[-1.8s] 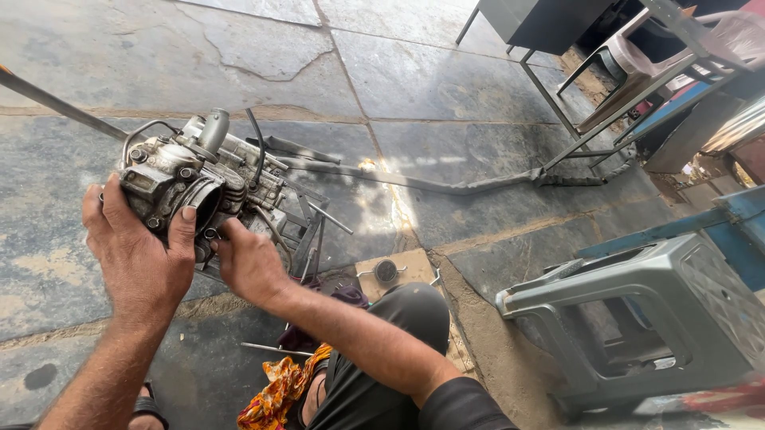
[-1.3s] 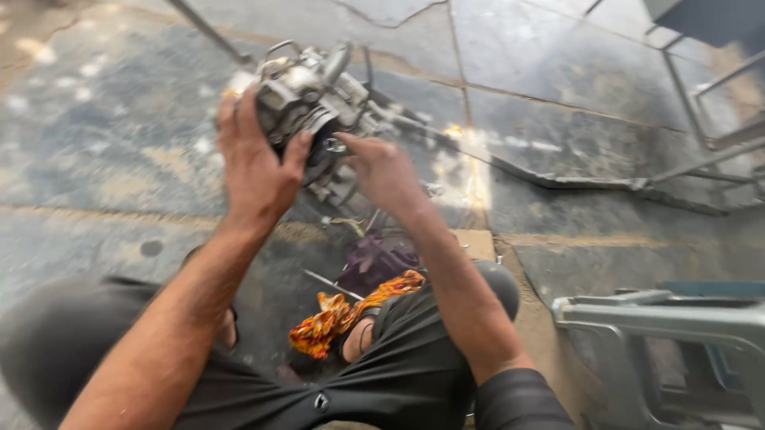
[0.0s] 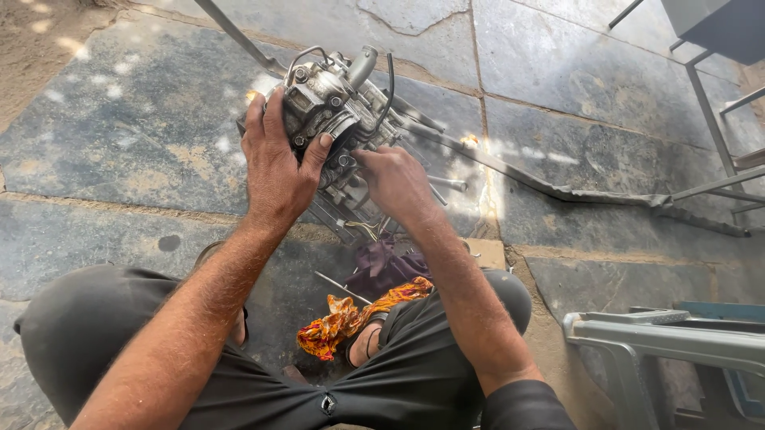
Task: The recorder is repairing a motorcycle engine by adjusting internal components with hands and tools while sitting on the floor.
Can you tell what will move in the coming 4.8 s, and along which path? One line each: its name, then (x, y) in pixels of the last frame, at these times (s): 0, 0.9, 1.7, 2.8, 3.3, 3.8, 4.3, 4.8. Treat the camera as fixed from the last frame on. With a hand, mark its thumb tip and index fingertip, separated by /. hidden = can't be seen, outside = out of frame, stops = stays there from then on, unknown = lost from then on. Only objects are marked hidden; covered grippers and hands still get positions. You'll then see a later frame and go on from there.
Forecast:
silver ring spanner: (414, 174) (414, 184) hidden (413, 172) (395, 197) (413, 168) (397, 197) (401, 179)
right hand: (359, 169)/(355, 155) (367, 174)/(365, 163) (357, 184)/(358, 172) (368, 170)/(358, 151) (354, 186)/(350, 168) (359, 174)/(349, 153) (360, 180)/(357, 172) (351, 176)/(350, 164)

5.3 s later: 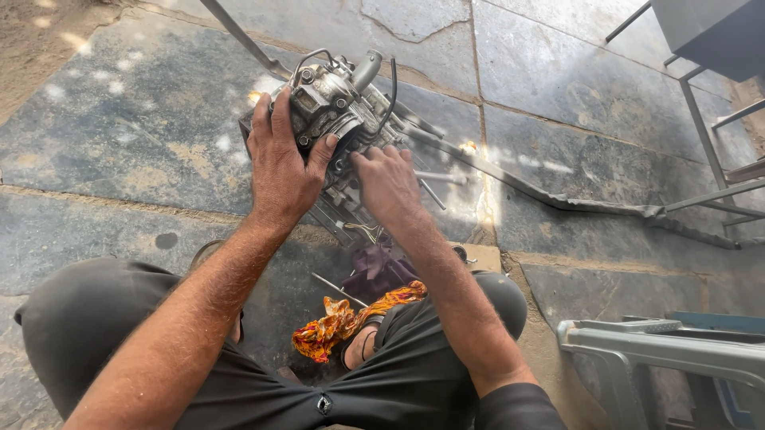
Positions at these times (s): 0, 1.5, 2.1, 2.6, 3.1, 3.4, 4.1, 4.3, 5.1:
silver ring spanner: (416, 173) (412, 187) (410, 181) (408, 176) (400, 195) (391, 170) (388, 197) (389, 195) (395, 187)
left hand: (334, 139)/(283, 91) (333, 141)/(282, 93) (334, 140)/(283, 94) (332, 140)/(279, 91) (321, 145)/(273, 101) (315, 147)/(267, 92) (318, 143)/(268, 94) (320, 144)/(269, 96) (317, 134)/(262, 83)
right hand: (362, 174)/(357, 159) (361, 173)/(359, 152) (356, 191)/(355, 165) (355, 175)/(346, 156) (350, 178)/(352, 168) (344, 174)/(345, 165) (344, 173)/(345, 151) (341, 182)/(340, 178) (345, 177)/(342, 154)

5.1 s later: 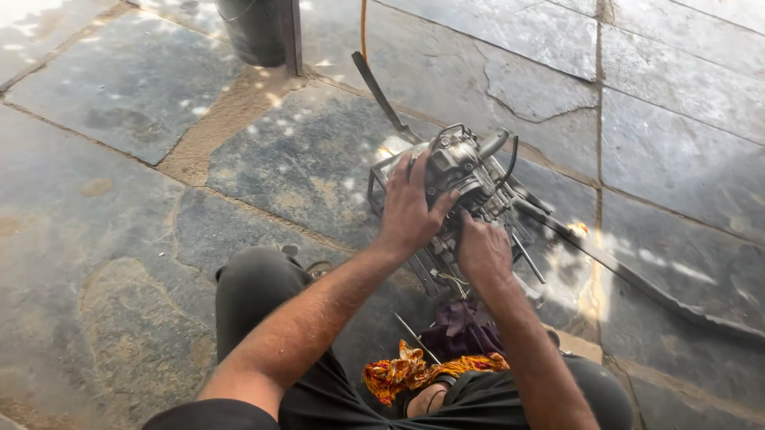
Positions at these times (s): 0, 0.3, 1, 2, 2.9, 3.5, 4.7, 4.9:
silver ring spanner: (509, 256) (513, 254) (520, 264) (513, 245) (505, 256) (500, 262) (530, 247) (522, 253)
right hand: (464, 236)/(466, 216) (464, 235)/(461, 215) (470, 240)/(471, 225) (467, 237)/(469, 225) (452, 248)/(459, 223) (462, 240)/(466, 223) (473, 232)/(466, 221) (469, 229)/(466, 223)

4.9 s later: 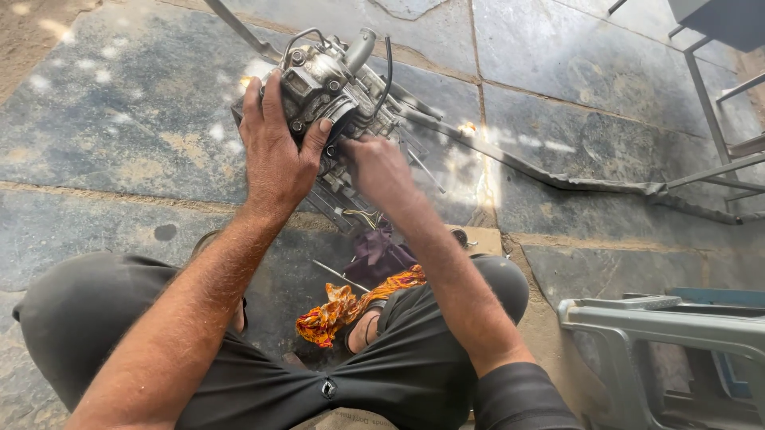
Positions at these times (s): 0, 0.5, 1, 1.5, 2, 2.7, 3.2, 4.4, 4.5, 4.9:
silver ring spanner: (404, 167) (394, 177) (394, 167) (394, 158) (391, 179) (402, 162) (406, 162) (368, 220) (358, 217) (378, 166)
right hand: (345, 157)/(340, 150) (354, 169)/(338, 146) (342, 173)/(341, 161) (345, 163)/(339, 147) (343, 168)/(336, 144) (370, 161)/(359, 143) (357, 151)/(361, 151) (338, 162)/(339, 172) (328, 161)/(326, 172) (374, 167)/(370, 165)

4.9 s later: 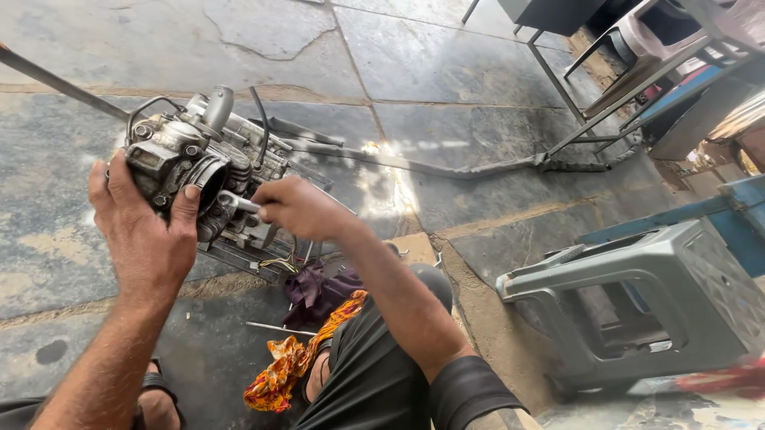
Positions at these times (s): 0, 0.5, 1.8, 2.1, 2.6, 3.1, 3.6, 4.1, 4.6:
silver ring spanner: (269, 211) (287, 263) (312, 209) (305, 210) (302, 206) (300, 192) (284, 187) (278, 218) (293, 202)
left hand: (194, 192)/(117, 154) (186, 189)/(105, 154) (191, 191)/(114, 158) (191, 192)/(116, 158) (190, 193)/(112, 159) (199, 181)/(122, 147) (207, 182)/(128, 147) stops
right hand: (264, 214)/(260, 212) (266, 263)/(286, 265) (309, 217)/(297, 215) (291, 219)/(280, 200) (292, 208)/(277, 202) (286, 199)/(270, 195) (275, 193)/(251, 194) (287, 224)/(265, 197) (268, 203)/(267, 198)

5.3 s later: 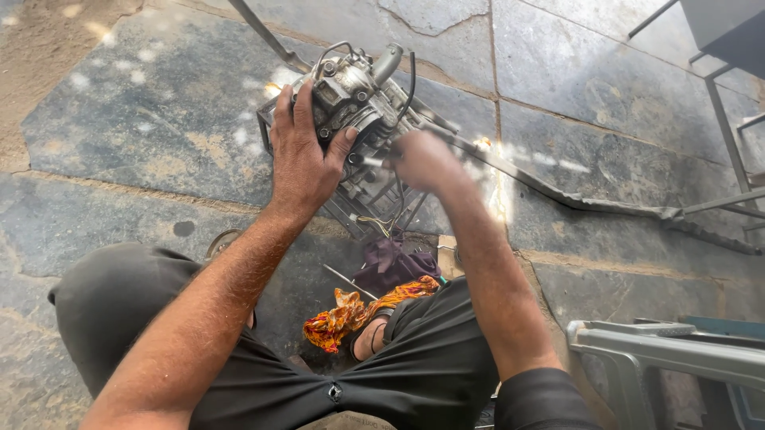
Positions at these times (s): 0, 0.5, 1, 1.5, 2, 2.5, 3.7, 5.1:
silver ring spanner: (414, 167) (410, 185) (411, 162) (383, 215) (414, 173) (396, 198) (394, 200) (411, 191)
right hand: (386, 164)/(392, 167) (396, 175)/(389, 185) (376, 158)/(387, 167) (362, 174)/(356, 190) (375, 160)/(376, 164) (365, 171)/(374, 181) (363, 168)/(368, 180) (368, 167)/(377, 177)

